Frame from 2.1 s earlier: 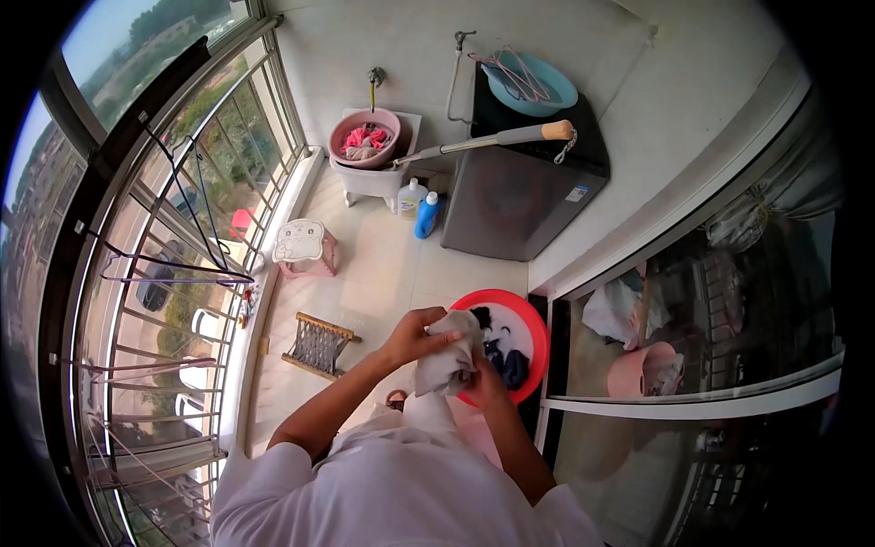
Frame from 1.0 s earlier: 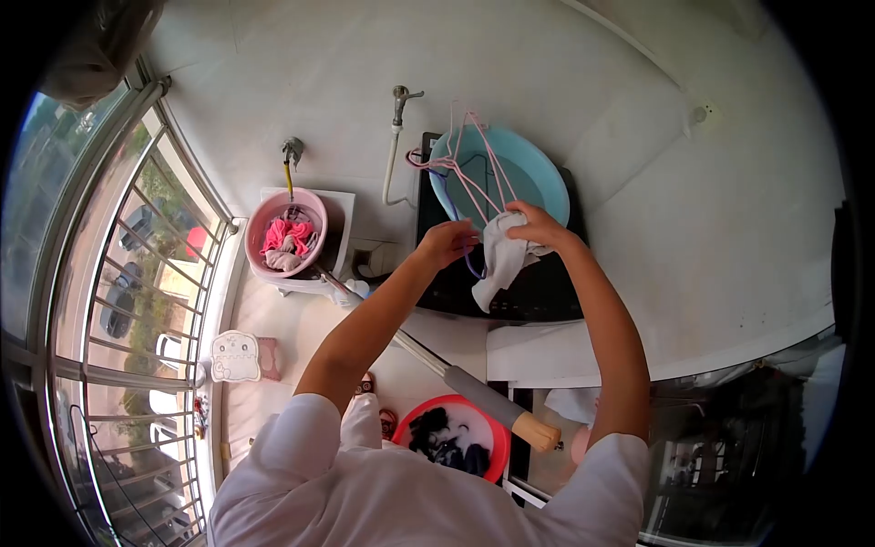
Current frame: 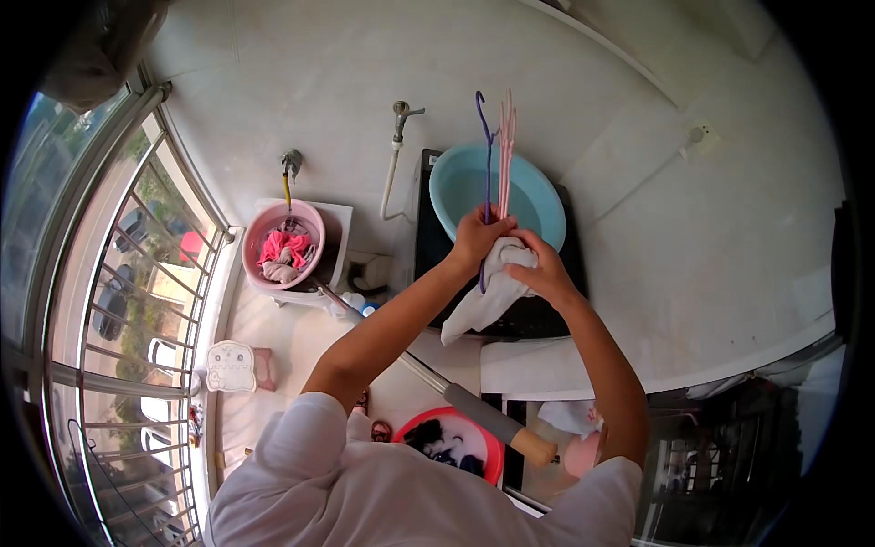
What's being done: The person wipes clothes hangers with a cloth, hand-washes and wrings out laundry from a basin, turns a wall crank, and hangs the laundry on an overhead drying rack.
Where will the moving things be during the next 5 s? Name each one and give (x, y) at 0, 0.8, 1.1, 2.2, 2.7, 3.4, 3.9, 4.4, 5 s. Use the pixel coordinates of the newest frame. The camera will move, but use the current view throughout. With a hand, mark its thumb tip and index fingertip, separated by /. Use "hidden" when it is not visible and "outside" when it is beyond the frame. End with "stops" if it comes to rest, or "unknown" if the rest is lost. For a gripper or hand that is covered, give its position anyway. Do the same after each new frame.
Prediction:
light grey cloth: (495, 284) (289, 441) (260, 506) outside outside outside hidden hidden hidden
purple hanger: (487, 191) (214, 389) (198, 465) outside outside outside hidden hidden hidden
pink hanger: (509, 171) (195, 390) (187, 470) outside outside outside hidden hidden hidden
pink hanger: (502, 175) (193, 394) (180, 465) outside outside outside outside hidden hidden
left hand: (512, 218)/(505, 217) (223, 390)/(233, 388) (196, 463)/(202, 464) outside outside outside unknown
right hand: (507, 268)/(506, 235) (273, 420)/(263, 399) (259, 500)/(247, 485) outside outside outside unknown

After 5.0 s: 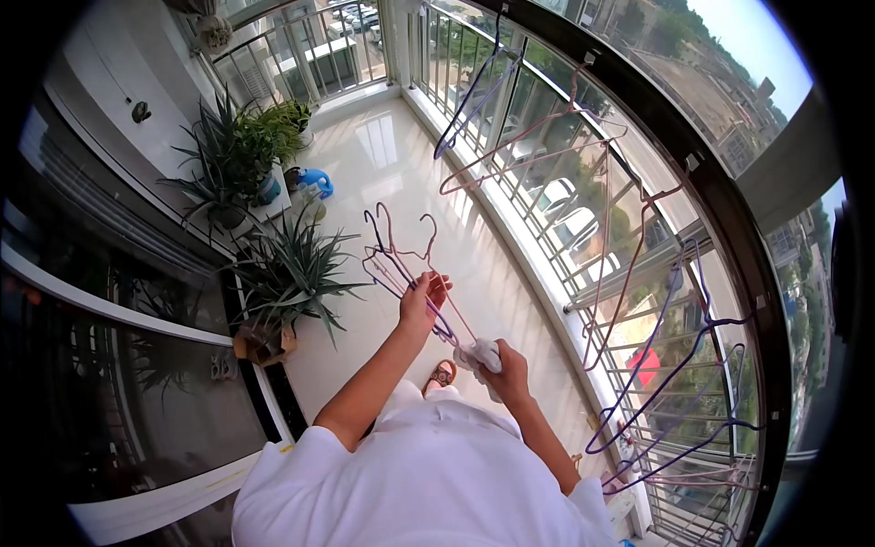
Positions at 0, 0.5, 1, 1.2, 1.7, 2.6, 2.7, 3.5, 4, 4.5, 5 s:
light grey cloth: (480, 358) (477, 310) (401, 238) (401, 233) (399, 228) (394, 155) (379, 141) (375, 168) (368, 192) (404, 162) (411, 168)
purple hanger: (402, 283) (375, 149) (405, 23) (418, 21) (424, 25) (357, 123) (361, 130) (349, 124) (323, 109) (347, 101) (348, 112)
pink hanger: (437, 283) (406, 155) (412, 18) (418, 9) (426, 15) (414, 3) stops
pink hanger: (412, 278) (384, 147) (416, 23) (427, 19) (433, 23) (362, 131) (365, 142) (376, 176) (367, 143) (355, 162) (346, 188)
left hand: (425, 273)/(435, 275) (407, 149)/(409, 149) (432, 27)/(437, 29) (443, 20)/(449, 21) (451, 24)/(456, 27) (361, 126)/(368, 143) (358, 141)/(362, 158) (369, 152)/(374, 149) (350, 127)/(356, 131) (343, 134)/(348, 140) (336, 148)/(340, 157)
right hand: (476, 364)/(489, 357) (478, 305)/(492, 300) (408, 233)/(420, 235) (403, 227)/(417, 230) (403, 222)/(416, 225) (399, 149)/(406, 149) (384, 136)/(389, 137) (367, 169)/(375, 167) (363, 211)/(367, 198) (403, 169)/(405, 148) (415, 166)/(412, 157)

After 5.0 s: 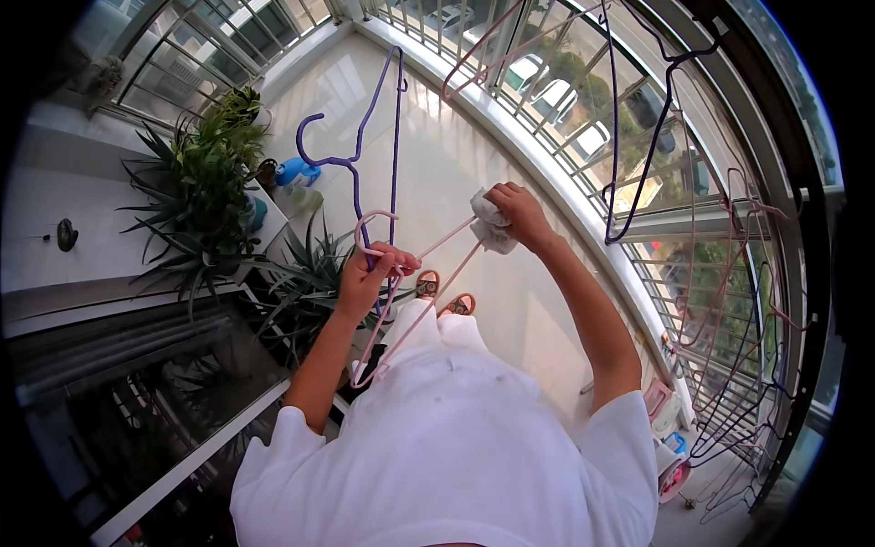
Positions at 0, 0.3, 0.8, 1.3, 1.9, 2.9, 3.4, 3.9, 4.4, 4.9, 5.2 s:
light grey cloth: (492, 223) (513, 238) (445, 240) (408, 329) (484, 255) (475, 222) (480, 225) (473, 220) (483, 191) (437, 153) (499, 185)
purple hanger: (373, 171) (350, 180) (318, 181) (230, 183) outside outside outside outside (318, 101) (426, 143) (493, 193)
pink hanger: (414, 284) (412, 290) (418, 261) (347, 220) (295, 25) outside outside outside stops
left hand: (389, 254)/(400, 261) (361, 257)/(376, 264) (338, 234)/(358, 238) (285, 184)/(297, 181) outside outside outside outside (381, 81)/(389, 97) (519, 219)/(511, 229) (489, 208)/(492, 218)
right hand: (495, 217)/(490, 205) (522, 206)/(519, 201) (475, 221)/(465, 216) (400, 328)/(399, 314) (489, 242)/(494, 237) (486, 212)/(491, 209) (489, 214)/(494, 212) (482, 211)/(486, 209) (488, 176)/(493, 174) (434, 162)/(442, 145) (502, 176)/(506, 174)

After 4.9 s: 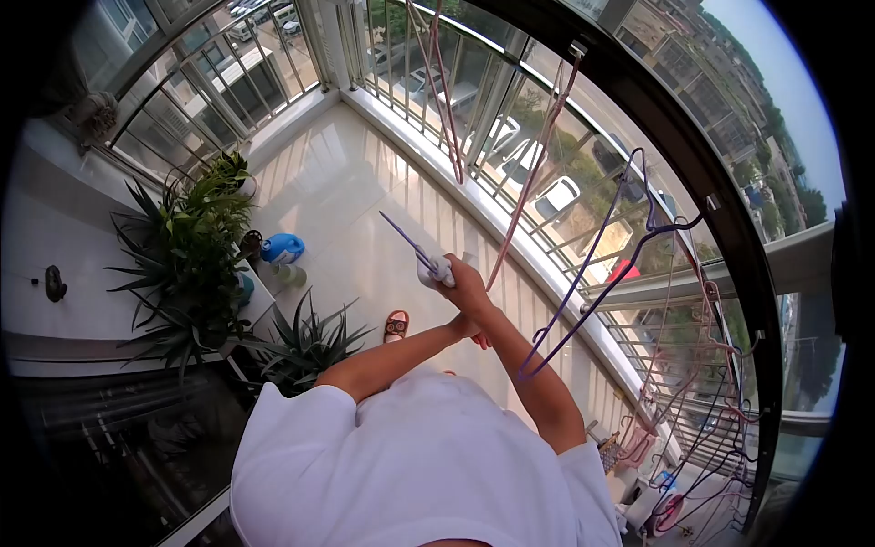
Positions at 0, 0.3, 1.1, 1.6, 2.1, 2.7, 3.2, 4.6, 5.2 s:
light grey cloth: (436, 271) (491, 300) (502, 377) (476, 268) (515, 291) (531, 321) (430, 325) (459, 330) (494, 377)
purple hanger: (424, 257) (486, 308) (420, 253) (459, 296) (462, 302) (453, 327) (436, 299) (334, 37) (415, 7)
left hand: (507, 325)/(499, 331) (483, 323)/(485, 329) (403, 218)/(413, 228) (470, 257)/(478, 257) (468, 298)/(461, 310) (439, 309)/(424, 326) (435, 262)/(431, 278) (331, 29)/(341, 26) (286, 106)/(295, 82)
right hand: (433, 280)/(441, 263) (495, 293)/(499, 290) (510, 365)/(519, 355) (482, 276)/(497, 259) (511, 298)/(513, 288) (553, 309)/(548, 302) (453, 316)/(441, 308) (465, 314)/(470, 310) (506, 369)/(513, 369)

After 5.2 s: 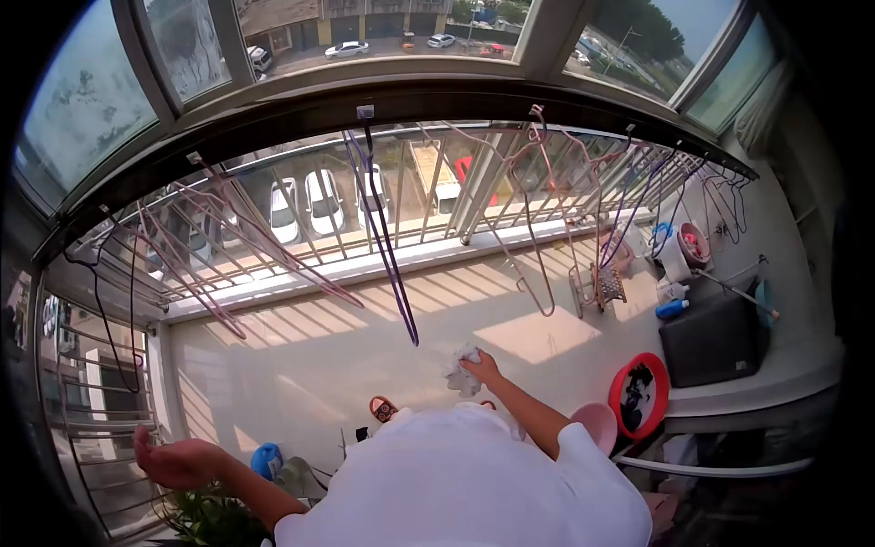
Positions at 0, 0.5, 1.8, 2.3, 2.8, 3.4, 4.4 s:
light grey cloth: (463, 371) (627, 369) (767, 273) (754, 296) (757, 285) hidden hidden
left hand: (150, 453)/(135, 432) (639, 375)/(650, 355) (723, 277)/(721, 281) (718, 263)/(716, 264) (703, 243)/(701, 239) (694, 238)/(695, 236) (701, 244)/(700, 240)
right hand: (460, 362)/(465, 354) (646, 366)/(646, 361) (773, 271)/(776, 270) (757, 276)/(758, 272) (724, 258)/(724, 257) (698, 244)/(700, 244) (711, 244)/(711, 239)

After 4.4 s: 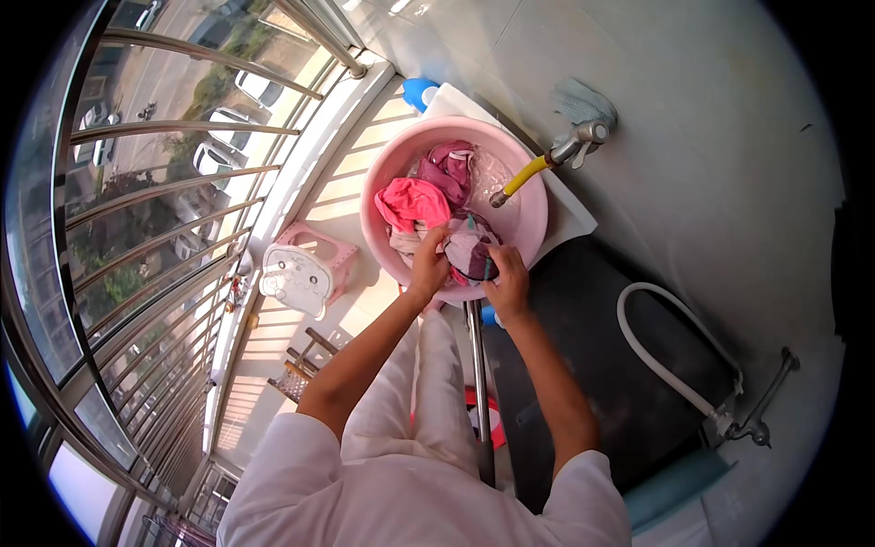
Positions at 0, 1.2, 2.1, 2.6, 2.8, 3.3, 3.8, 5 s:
grey and maroon patterned garment: (470, 249) (480, 247) (467, 282) stops
mauve garment with white trim: (448, 168) (448, 162) (429, 203) (412, 199) (404, 233) (442, 257) (429, 194) (431, 185)
left hand: (456, 253)/(453, 232) (438, 176)/(432, 168) (442, 279)/(431, 253) (402, 264)/(398, 241) (432, 290)/(428, 244) (424, 281)/(411, 244) (406, 177)/(392, 173) (417, 157)/(408, 155)
right hand: (489, 273)/(488, 246) (478, 294)/(481, 258) (454, 194)/(464, 175) (450, 226)/(455, 218) (428, 283)/(430, 270) (448, 234)/(439, 218) (441, 183)/(444, 162) (447, 170)/(446, 141)

